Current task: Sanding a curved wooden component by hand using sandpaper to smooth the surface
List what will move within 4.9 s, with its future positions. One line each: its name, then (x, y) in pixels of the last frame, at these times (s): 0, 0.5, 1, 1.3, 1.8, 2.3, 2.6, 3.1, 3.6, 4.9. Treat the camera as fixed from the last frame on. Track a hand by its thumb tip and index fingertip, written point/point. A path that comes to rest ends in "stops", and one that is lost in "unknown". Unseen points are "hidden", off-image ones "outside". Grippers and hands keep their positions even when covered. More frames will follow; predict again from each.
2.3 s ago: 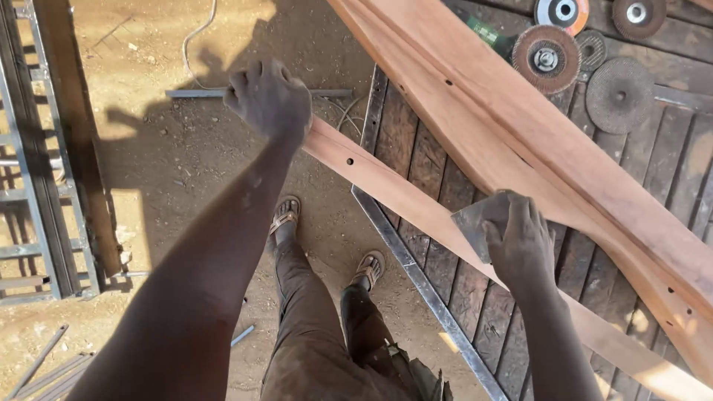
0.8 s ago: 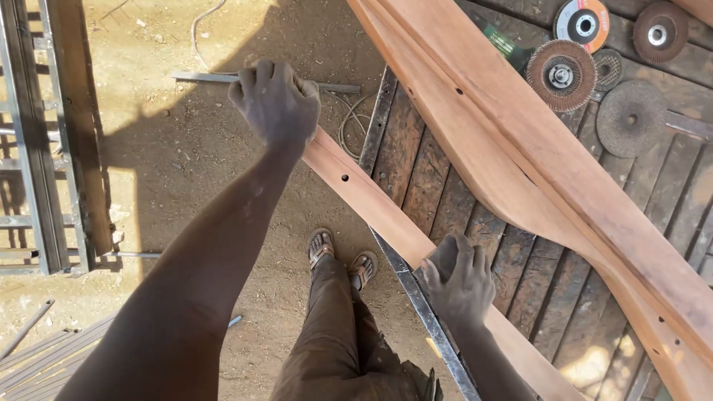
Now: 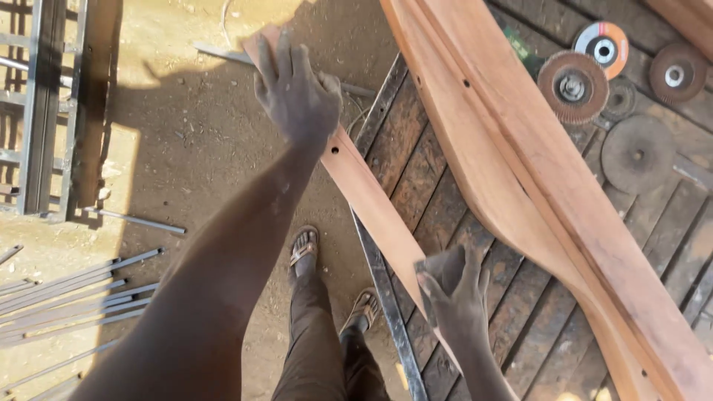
long narrow curved wooden piece with holes: (414, 278) (392, 258) (389, 266) (402, 272) (403, 273) (404, 289) (402, 271) (402, 271) (404, 273) (412, 296)
folded dark sandpaper: (441, 271) (394, 233) (396, 245) (368, 199) (370, 212) (393, 244) (357, 173) (365, 188) (366, 190) (395, 247)
left hand: (312, 82)/(305, 59) (313, 80)/(297, 53) (310, 83)/(297, 55) (308, 79)/(301, 58) (310, 80)/(300, 51) (308, 82)/(301, 54) (306, 80)/(302, 58) (299, 72)/(302, 56) (300, 74)/(302, 57) (286, 73)/(296, 54)
right hand: (419, 275)/(466, 243) (381, 226)/(396, 200) (383, 229)/(396, 211) (361, 189)/(373, 170) (362, 199)/(377, 183) (380, 224)/(395, 214) (353, 166)/(367, 147) (358, 176)/(370, 162) (359, 182)/(375, 163) (381, 227)/(395, 213)

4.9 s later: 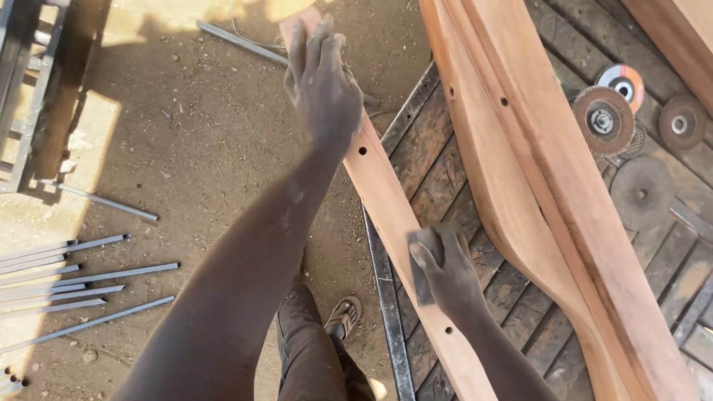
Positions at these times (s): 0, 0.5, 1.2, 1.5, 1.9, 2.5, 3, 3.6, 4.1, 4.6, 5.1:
long narrow curved wooden piece with holes: (437, 317) (429, 300) (431, 304) (435, 303) (428, 291) (432, 291) (406, 249) (407, 239) (371, 200) (361, 193) (350, 139)
folded dark sandpaper: (423, 263) (414, 245) (416, 256) (415, 246) (399, 213) (400, 188) (431, 270) (429, 274) (333, 63) (349, 107) (356, 154)
left hand: (331, 61)/(344, 42) (333, 65)/(344, 42) (331, 66)/(338, 40) (337, 67)/(349, 49) (335, 62)/(347, 56) (338, 59)/(348, 54) (339, 62)/(341, 30) (311, 5)/(323, 26) (314, 2)/(324, 26) outside/(324, 22) outside/(311, 12)
right hand: (413, 241)/(423, 226) (404, 212)/(416, 199) (414, 230)/(416, 221) (412, 230)/(418, 216) (398, 194)/(401, 183) (391, 172)/(410, 153) (416, 267)/(454, 241) (424, 259)/(447, 239) (330, 36)/(364, 39) (337, 81)/(375, 79) (343, 130)/(388, 120)

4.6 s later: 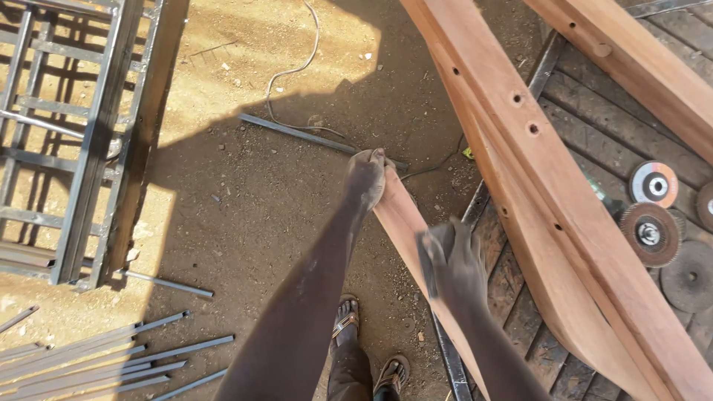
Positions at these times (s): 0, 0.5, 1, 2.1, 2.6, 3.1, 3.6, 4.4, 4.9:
long narrow curved wooden piece with holes: (448, 321) (434, 274) (475, 377) (437, 326) (440, 318) (443, 320) (448, 324) (458, 333) (455, 324)
folded dark sandpaper: (433, 252) (448, 298) (444, 293) (397, 235) (383, 198) (388, 198) (404, 224) (404, 203) (405, 205)
left hand: (383, 152)/(397, 167) (378, 150)/(391, 169) (376, 144)/(394, 167) (349, 151)/(370, 168) stops
right hand: (425, 237)/(450, 220) (438, 284)/(467, 259) (426, 278)/(454, 256) (384, 217)/(419, 193) (369, 190)/(404, 167) (374, 192)/(406, 173) (390, 198)/(422, 189) (390, 184)/(421, 181) (394, 186)/(423, 184)

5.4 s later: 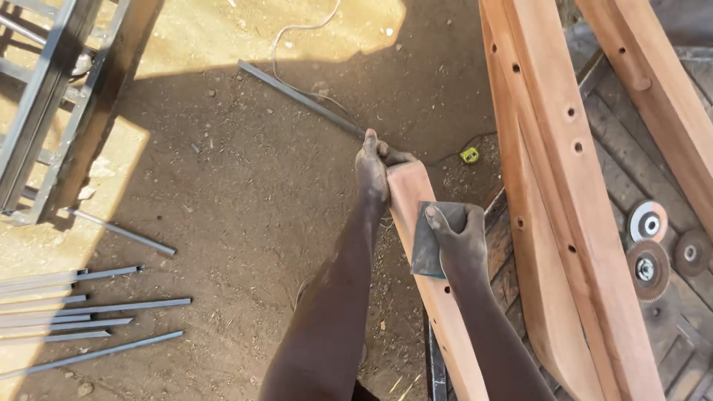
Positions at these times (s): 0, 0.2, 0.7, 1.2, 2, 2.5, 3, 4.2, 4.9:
long narrow curved wooden piece with holes: (453, 334) (464, 337) (456, 335) (453, 325) (453, 319) (467, 337) (429, 244) hidden outside
folded dark sandpaper: (433, 236) (434, 182) (429, 215) (428, 190) (438, 211) (437, 184) (453, 257) outside outside
left hand: (380, 124)/(395, 144) (384, 123)/(401, 145) (378, 121)/(398, 145) (381, 120)/(402, 145) (378, 121)/(399, 146) (374, 118)/(395, 141) (366, 118)/(389, 143) unknown
right hand: (430, 202)/(457, 203) (431, 158)/(459, 157) (427, 189)/(451, 189) (427, 169)/(453, 169) (432, 176)/(456, 179) (430, 168)/(451, 170) (448, 239)/(473, 225) outside outside

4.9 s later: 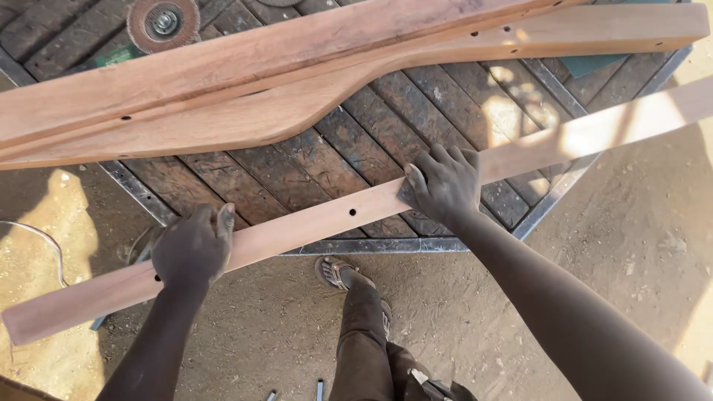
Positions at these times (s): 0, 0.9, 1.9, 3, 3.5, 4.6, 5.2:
long narrow curved wooden piece with holes: (373, 205) (365, 199) (371, 204) (353, 208) (345, 210) (351, 210) (334, 221)
folded dark sandpaper: (410, 192) (407, 183) (294, 244) (394, 196) (183, 284) (215, 249) (254, 243)
left hand: (224, 212)/(213, 229) (129, 248)/(126, 273) (128, 257)/(121, 276) (118, 260)/(119, 277) stops
right hand: (404, 165)/(420, 168) (402, 160)/(408, 160) (285, 208)/(300, 202) (384, 164)/(395, 170) (159, 260)/(179, 238) (197, 218)/(214, 208) (234, 211)/(245, 199)

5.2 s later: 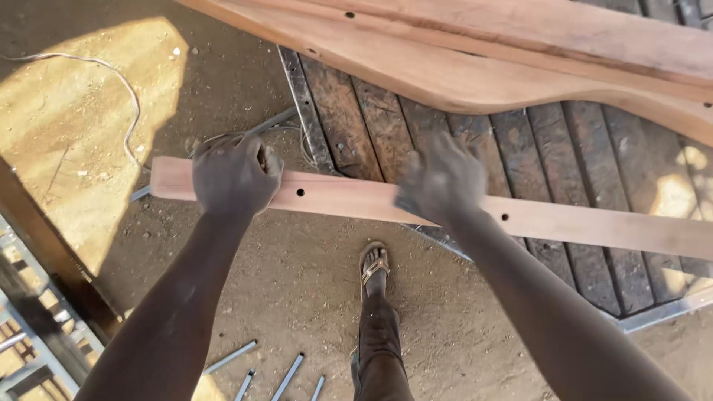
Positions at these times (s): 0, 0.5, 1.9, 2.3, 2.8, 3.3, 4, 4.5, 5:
long narrow curved wooden piece with holes: (496, 215) (490, 211) (489, 208) (492, 212) (504, 212) (457, 210) (500, 217) (529, 218) (562, 221)
folded dark sandpaper: (410, 196) (527, 224) (298, 206) (525, 226) (388, 200) (479, 207) (652, 208) (682, 212) (674, 216)
left hand: (263, 147)/(254, 157) (261, 149)/(252, 160) (259, 147)/(247, 159) (259, 147)/(253, 160) (260, 146)/(248, 163) (267, 144)/(258, 153) (241, 151)/(236, 164) unknown
right hand: (413, 155)/(424, 149) (532, 190)/(539, 191) (308, 176)/(320, 159) (545, 191)/(553, 191) (380, 149)/(393, 155) (488, 175)/(495, 166) (662, 176)/(681, 187) (687, 162)/(704, 174) (682, 170)/(689, 183)

